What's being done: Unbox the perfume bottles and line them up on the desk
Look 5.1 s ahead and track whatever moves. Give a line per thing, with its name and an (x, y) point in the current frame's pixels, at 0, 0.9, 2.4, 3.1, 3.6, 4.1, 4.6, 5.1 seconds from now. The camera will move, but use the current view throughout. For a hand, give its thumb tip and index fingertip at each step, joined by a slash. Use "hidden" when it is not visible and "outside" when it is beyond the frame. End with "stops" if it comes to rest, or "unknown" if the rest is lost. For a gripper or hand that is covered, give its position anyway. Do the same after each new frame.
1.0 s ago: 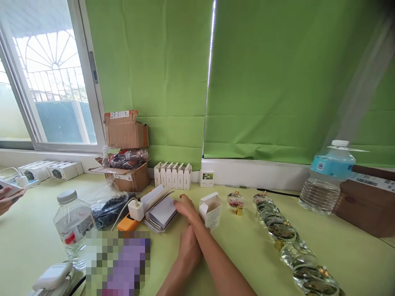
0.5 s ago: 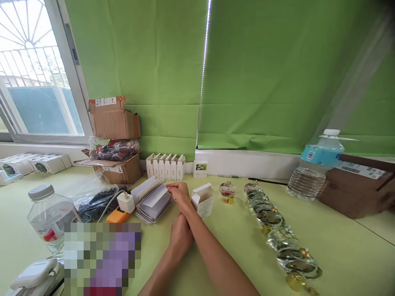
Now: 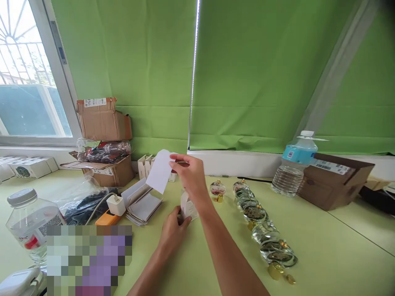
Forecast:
white cardboard liner insert: (159, 172) (206, 190) (202, 180) (194, 186) (197, 187) (199, 193) (195, 199) (195, 203)
white perfume box: (193, 205) (190, 215) (190, 215) (196, 220) stops
right hand: (170, 162)/(169, 157) (222, 181)/(213, 175) (212, 179)/(208, 172) (206, 184)/(202, 179) (212, 187)/(208, 179) (211, 192)/(205, 180) (209, 188)/(201, 180) (208, 189)/(201, 186)

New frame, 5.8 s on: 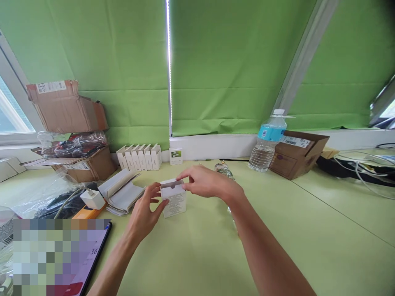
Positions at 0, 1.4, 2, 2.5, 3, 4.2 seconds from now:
white cardboard liner insert: (173, 190) (165, 182) stops
white perfume box: (175, 203) (169, 193) (169, 193) (170, 193) (168, 192) (163, 187)
left hand: (167, 200)/(161, 186) (166, 202)/(164, 193) (166, 202)/(164, 193) (165, 202)/(164, 194) (165, 202)/(163, 193) (177, 207)/(175, 202)
right hand: (185, 185)/(179, 182) (192, 176)/(197, 164) (196, 176)/(198, 170) (196, 180)/(197, 172) unknown

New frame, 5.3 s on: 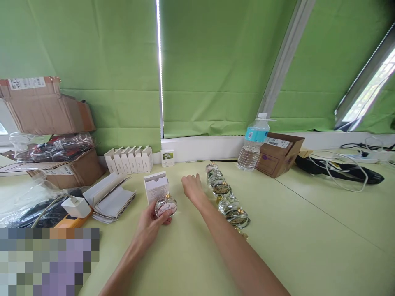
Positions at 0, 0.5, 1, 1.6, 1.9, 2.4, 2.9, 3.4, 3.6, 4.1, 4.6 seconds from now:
small gold spray nozzle: hidden (180, 169) (166, 177) (164, 192) (165, 193) (164, 195) (168, 198) stops
right hand: (185, 187)/(185, 186) (183, 170)/(180, 173) (166, 176)/(164, 180) (163, 187)/(162, 187) (165, 189)/(164, 190) (166, 191)/(165, 194) (170, 194)/(171, 200) (172, 195)/(170, 202) (172, 195)/(170, 202) (171, 194)/(171, 199) (167, 198)/(168, 202)

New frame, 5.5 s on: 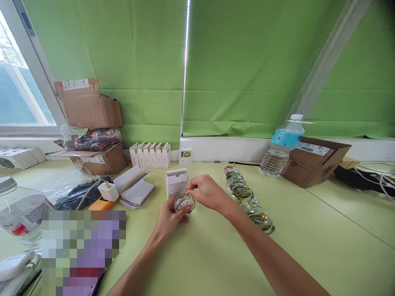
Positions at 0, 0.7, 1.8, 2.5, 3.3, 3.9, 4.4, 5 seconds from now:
right hand: (192, 192)/(190, 196) (187, 189)/(187, 193) (188, 188)/(191, 193) (189, 188)/(190, 194) (190, 191)/(191, 195) (189, 185)/(193, 192) (209, 184)/(205, 180) unknown

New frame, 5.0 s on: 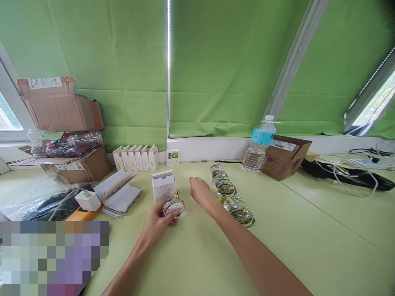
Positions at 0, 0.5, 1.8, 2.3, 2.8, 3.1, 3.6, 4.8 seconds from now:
white cardboard liner insert: (164, 181) (164, 181) (164, 181) (163, 181) (161, 184) (165, 188) (173, 195) (170, 195)
white perfume box: (164, 188) (164, 188) (164, 188) (165, 190) (163, 192) (169, 196) (175, 203) (175, 203)
round glass perfume bottle: (173, 207) (173, 207) (181, 194) (185, 188) (179, 183) (168, 182) (171, 185) (172, 189)
gold perfume cap: hidden (177, 194) (186, 180) (190, 175) (187, 171) (180, 173) (182, 176) (178, 184)
left hand: (180, 210)/(177, 210) (180, 210)/(178, 209) (166, 194)/(161, 187) (162, 191)/(159, 180) (160, 190)/(161, 190) (165, 194)/(168, 191) (168, 201)/(169, 196) (169, 200)/(168, 191)

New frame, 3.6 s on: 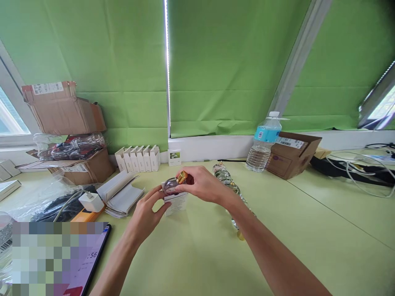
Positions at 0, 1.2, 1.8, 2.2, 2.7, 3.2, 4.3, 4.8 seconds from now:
gold perfume cap: (181, 178) (178, 186) (178, 188) (179, 187) hidden hidden hidden hidden
left hand: (169, 203)/(170, 198) (170, 202)/(168, 193) (170, 203)/(172, 193) (170, 203)/(173, 195) (170, 203)/(175, 199) (171, 204)/(175, 201) (169, 204)/(174, 200) (170, 203)/(165, 190)
right hand: (176, 189)/(180, 185) (177, 192)/(176, 191) (177, 192)/(176, 198) (178, 194)/(175, 194) (174, 202)/(180, 206) (180, 201)/(181, 206) (175, 203)/(183, 210) (178, 197)/(177, 200)

